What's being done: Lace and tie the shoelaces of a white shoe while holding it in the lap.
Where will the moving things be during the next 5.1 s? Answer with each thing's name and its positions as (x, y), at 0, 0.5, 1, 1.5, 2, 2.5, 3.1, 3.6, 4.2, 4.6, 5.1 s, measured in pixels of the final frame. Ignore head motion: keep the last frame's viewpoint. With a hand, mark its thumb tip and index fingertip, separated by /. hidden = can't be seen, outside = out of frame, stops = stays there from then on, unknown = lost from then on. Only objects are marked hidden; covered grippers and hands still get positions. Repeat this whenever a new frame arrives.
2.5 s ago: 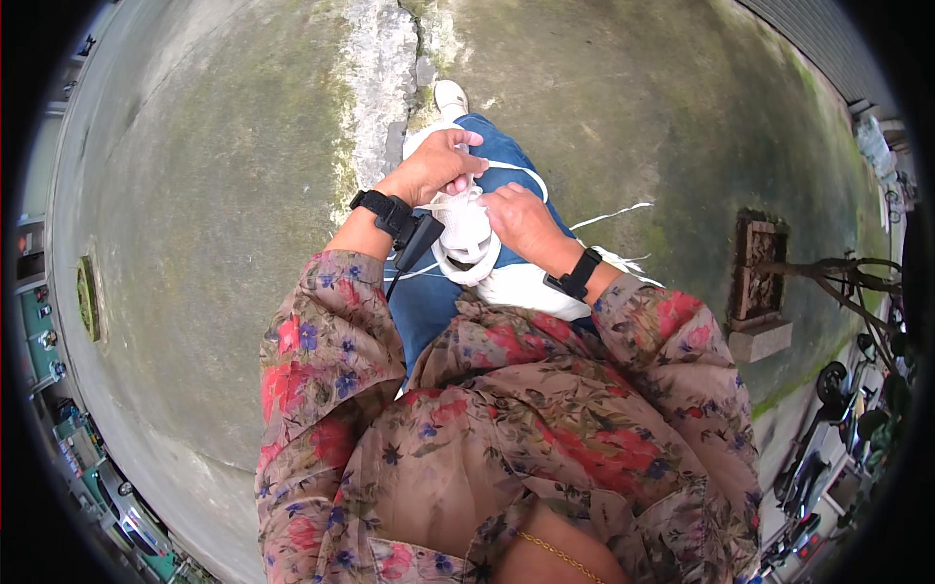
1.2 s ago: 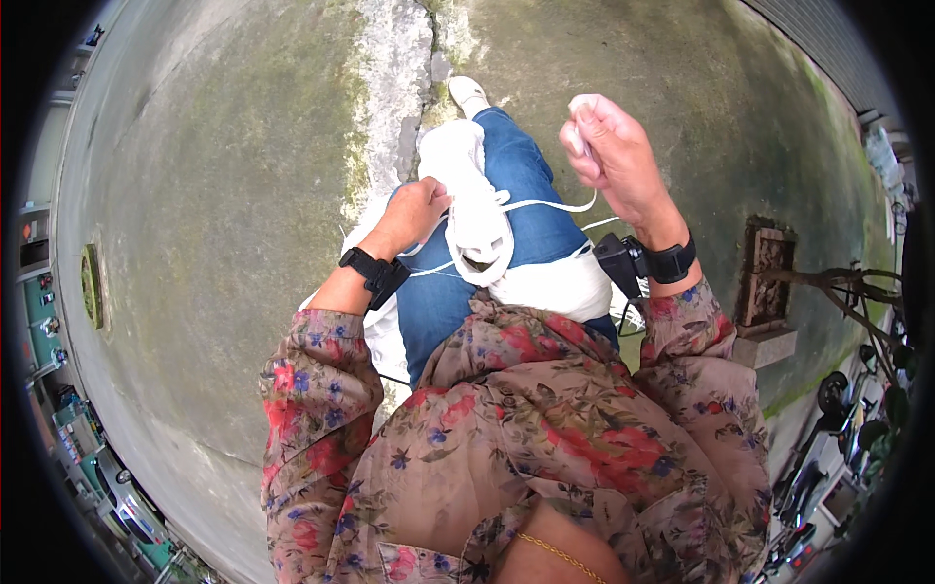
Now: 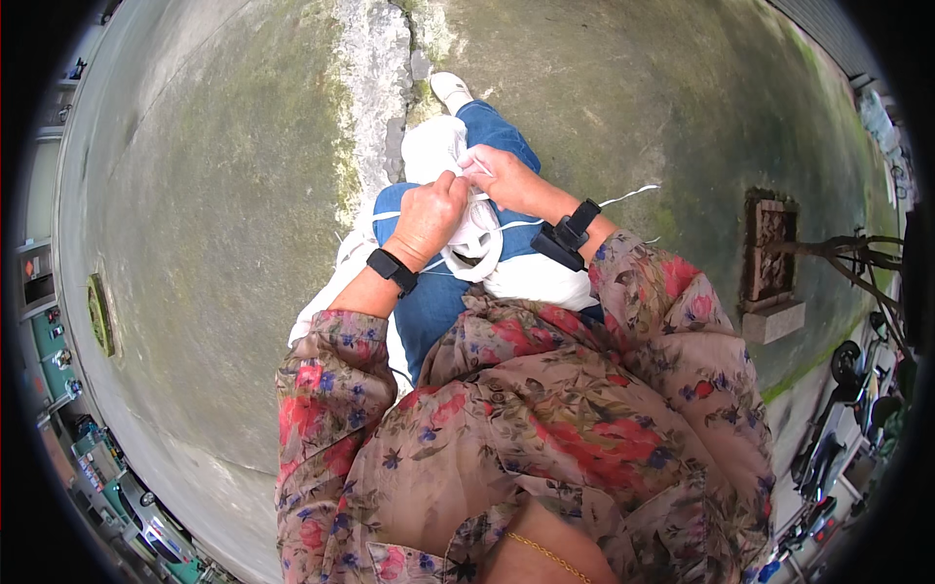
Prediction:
white shoe upper: (467, 219) (462, 214) (456, 213) (452, 210) (445, 192) (440, 213) (457, 234) (451, 212) stops
white shoelace: (473, 193) (462, 191) (455, 193) (441, 202) (443, 198) (446, 190) (432, 193) (468, 199) (450, 202) stops
left hand: (460, 191)/(458, 190) (440, 186)/(433, 183) (434, 210)/(424, 209) (398, 224)/(397, 224) (429, 211)/(430, 214) (403, 199)/(406, 195) (480, 209)/(489, 194) (391, 168)/(409, 175) (377, 160)/(395, 174) (254, 157)/(275, 147) (417, 239)/(421, 245)
right hand: (474, 172)/(469, 162) (468, 187)/(459, 171) (467, 188)/(462, 177) (470, 173)/(472, 162) (454, 215)/(456, 211) (484, 134)/(481, 154) (411, 129)/(401, 159) (582, 70)/(577, 94) (484, 236)/(478, 232) (494, 212)/(498, 212) (489, 197)/(495, 195)

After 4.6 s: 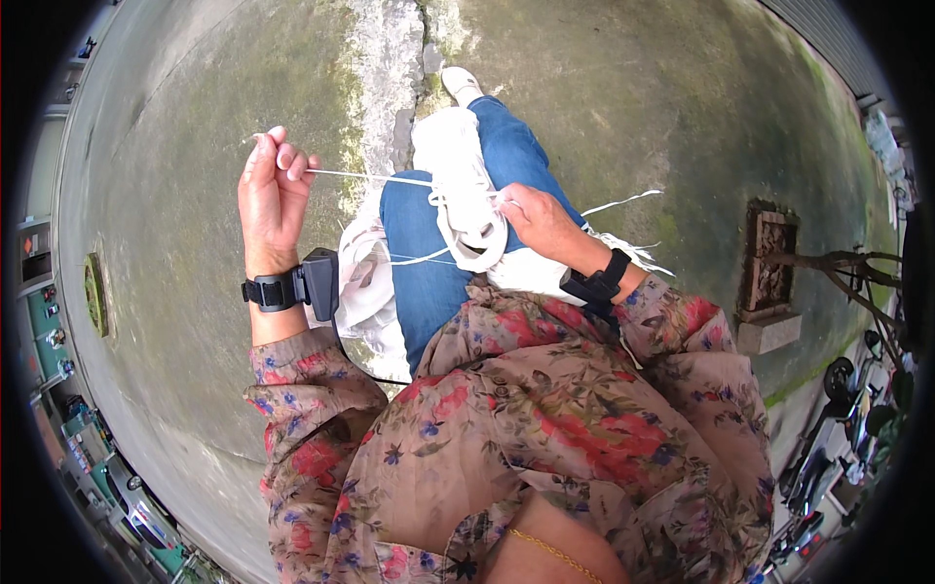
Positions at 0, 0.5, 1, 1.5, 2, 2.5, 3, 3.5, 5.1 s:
white shoelace: (453, 188) (454, 194) (466, 187) (469, 183) (470, 178) (476, 179) (476, 179) (476, 179) hidden
white shoe upper: hidden (314, 300) (314, 300) (314, 300) (314, 300) (314, 300) (314, 300) (285, 281) (466, 171)
left hand: (265, 139)/(288, 131) (424, 231)/(428, 237) (437, 218)/(437, 217) (442, 210)/(431, 213) (454, 218)/(449, 215) (469, 162)/(464, 165) (333, 308)/(317, 288) (270, 220)/(266, 217) (470, 250)/(466, 220)
right hand: (503, 207)/(506, 208) (498, 193)/(504, 190) (495, 212)/(504, 203) (506, 198)/(512, 195) (512, 207)/(507, 202) (478, 145)/(489, 149) (565, 157)/(569, 142) (408, 279)/(404, 248) (517, 144)/(491, 145)

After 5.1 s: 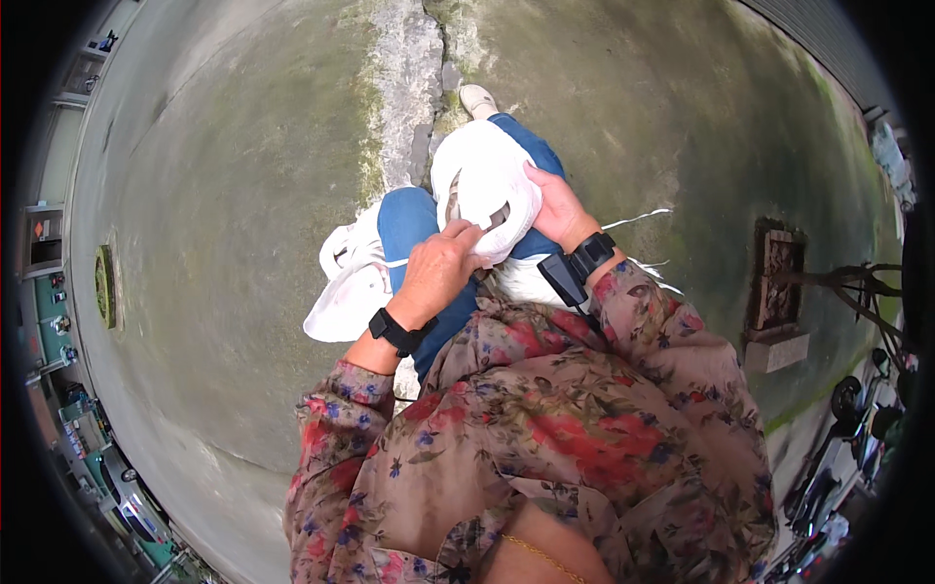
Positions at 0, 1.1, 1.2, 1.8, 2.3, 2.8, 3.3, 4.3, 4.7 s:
white shoe upper: (482, 187) (477, 194) (477, 195) (474, 196) (480, 195) (477, 188) (484, 197) (482, 204) (482, 208)
white shoelace: hidden hidden hidden hidden hidden (570, 200) (556, 213) (570, 204) (571, 201)
left hand: (483, 262)/(480, 233) (480, 258)/(470, 243) (476, 252)/(463, 235) (473, 253)/(458, 234) (485, 243)/(496, 226) (550, 243)/(548, 212) (452, 241)/(455, 252) (476, 191)/(467, 192) (475, 192)/(466, 192)
right hand: (531, 163)/(507, 164) (507, 225)/(513, 206) (509, 224)/(512, 204) (508, 236)/(507, 210) (585, 250)/(572, 242) (594, 186)/(588, 180) (652, 196)/(644, 189) (495, 184)/(501, 185) (491, 184)/(492, 186)

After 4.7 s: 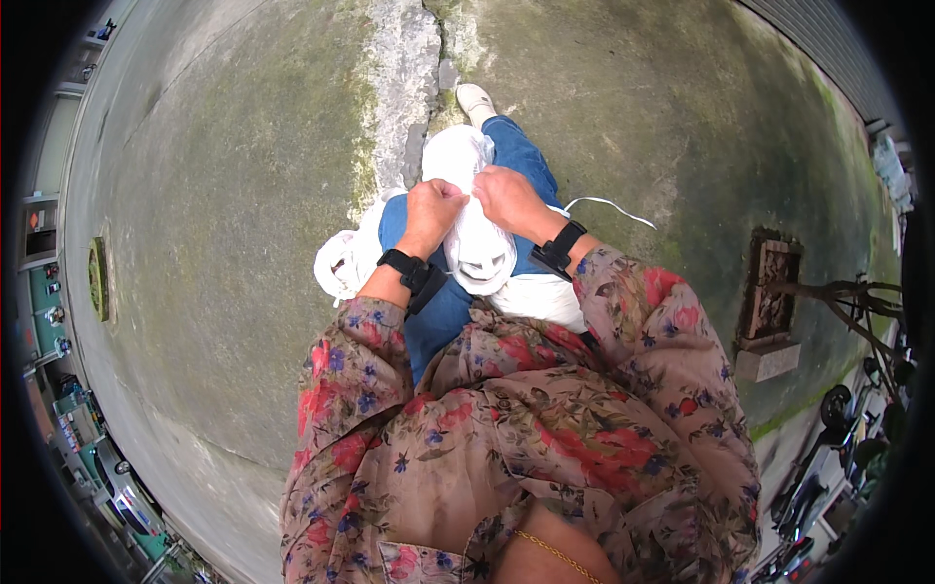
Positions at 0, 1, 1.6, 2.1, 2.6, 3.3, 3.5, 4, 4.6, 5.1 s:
white shoelace: (562, 210) (481, 189) (507, 189) (501, 180) (401, 200) (469, 197) (469, 195) (465, 190) (467, 189) (484, 178)
left hand: (465, 199)/(455, 199) (187, 240)/(188, 249) (218, 225)/(224, 230) (462, 184)/(449, 177) (98, 239)/(108, 237) (443, 206)/(444, 218) (445, 206)/(444, 214) (440, 196)/(442, 194) (441, 192)/(445, 186) (449, 194)/(439, 188)
right hand: (480, 191)/(482, 193) (670, 181)/(662, 176) (721, 135)/(711, 123) (504, 201)/(507, 205) (493, 192)/(493, 193) (496, 203)/(499, 194) (499, 203)/(496, 193) (493, 210)/(490, 205) (488, 209)/(483, 206) (475, 207)/(479, 201)

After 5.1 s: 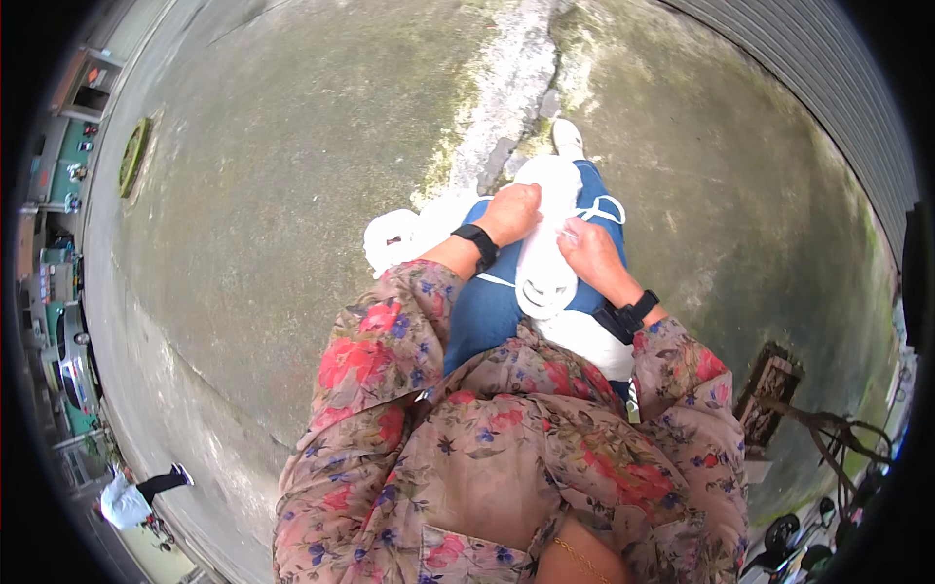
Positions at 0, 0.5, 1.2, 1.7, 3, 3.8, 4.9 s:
white shoe upper: (548, 241) (558, 232) (550, 229) (544, 222) (554, 242) stops
white shoelace: (577, 216) (591, 214) (589, 213) (569, 231) (598, 220) (650, 220) hidden
left hand: (538, 216)/(532, 208) (553, 236)/(550, 230) (552, 233)/(553, 228) (650, 298)/(648, 296) (540, 216)/(540, 213) (556, 181)/(555, 175) (559, 195)/(553, 189)
right hand: (563, 237)/(567, 234) (564, 228)/(569, 226) (562, 234)/(571, 233) (621, 220)/(609, 218) (617, 196)/(601, 197) (865, 107)/(839, 91) unknown

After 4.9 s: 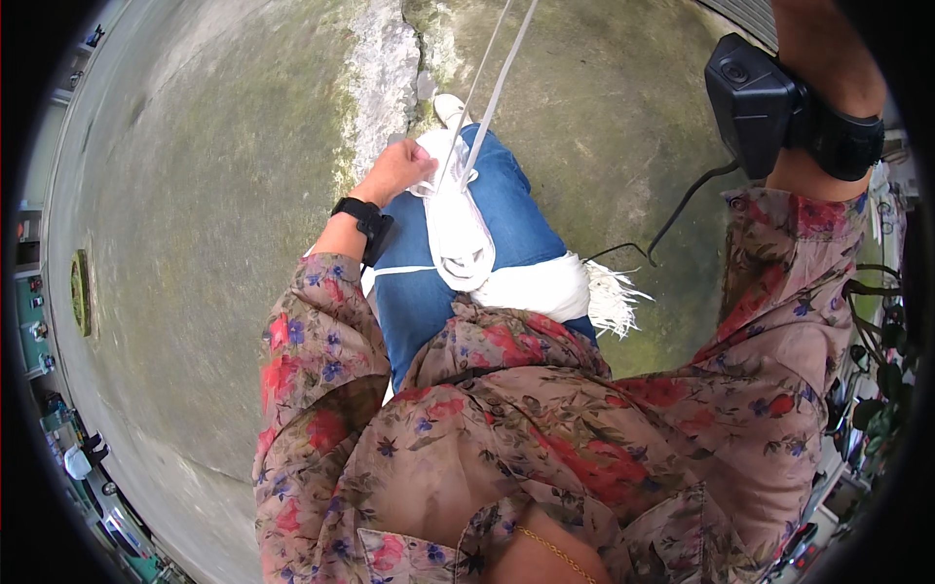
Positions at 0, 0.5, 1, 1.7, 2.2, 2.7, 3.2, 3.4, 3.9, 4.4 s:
white shoelace: hidden hidden (457, 180) (450, 203) (447, 199) (453, 196) (455, 196) (461, 196) (464, 165) (478, 193)
left hand: (437, 170)/(430, 167) (431, 191)/(421, 188) (159, 199)/(169, 201) (419, 213)/(423, 218) (413, 214)/(412, 216) (430, 220)/(419, 216) (431, 214)/(427, 207) (446, 200)/(439, 197) (445, 170)/(434, 154) (429, 182)/(430, 166)

